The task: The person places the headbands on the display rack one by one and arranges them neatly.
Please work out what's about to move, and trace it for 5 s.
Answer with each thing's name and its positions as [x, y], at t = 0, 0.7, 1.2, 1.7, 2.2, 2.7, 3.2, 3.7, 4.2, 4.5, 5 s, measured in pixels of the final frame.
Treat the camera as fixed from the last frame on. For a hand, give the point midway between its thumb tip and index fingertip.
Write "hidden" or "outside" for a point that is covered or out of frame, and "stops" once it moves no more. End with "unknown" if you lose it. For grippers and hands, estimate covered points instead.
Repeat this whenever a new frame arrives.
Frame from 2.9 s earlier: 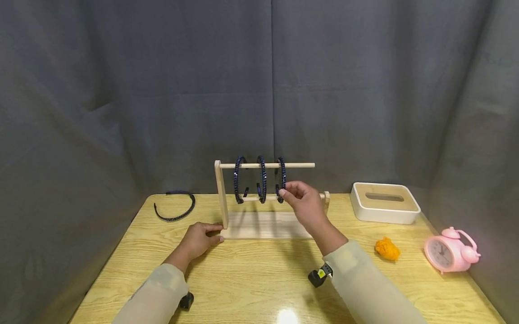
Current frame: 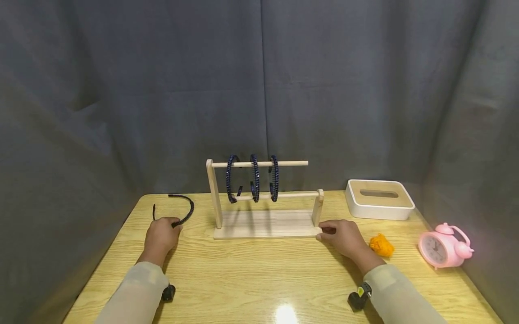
dark toothed headband: [183, 219] [188, 247] [203, 276] [221, 301] [270, 309] [297, 304] stops
left hand: [187, 219] [187, 247] [198, 275] [215, 298] [258, 302] [286, 298] [265, 260] [220, 227] stops
right hand: [315, 227] [315, 227] [316, 227] [316, 227] [315, 226] [315, 226] [315, 227] [316, 226] [316, 226] [316, 226] [309, 250]

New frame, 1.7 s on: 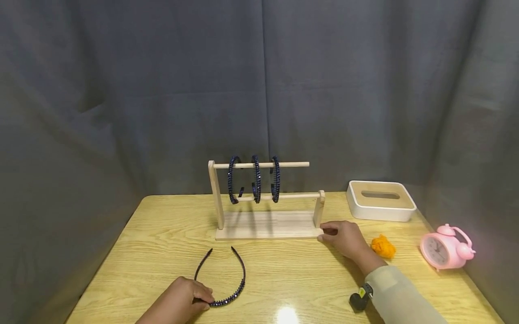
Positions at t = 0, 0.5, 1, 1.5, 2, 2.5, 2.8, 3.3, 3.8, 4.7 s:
dark toothed headband: [223, 302] [271, 309] [298, 305] [296, 305] [296, 305] [296, 305] [296, 305] [296, 305] [293, 304] [302, 246]
left hand: [217, 298] [259, 303] [287, 298] [266, 260] [221, 228] stops
right hand: [317, 228] [317, 227] [317, 227] [317, 228] [318, 227] [317, 227] [317, 227] [310, 251] [297, 302] [309, 254]

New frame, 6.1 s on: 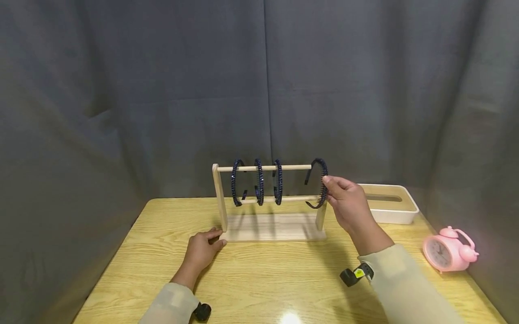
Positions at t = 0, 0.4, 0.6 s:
dark toothed headband: [324, 177] [304, 177] [297, 178]
right hand: [320, 178] [301, 180] [295, 182]

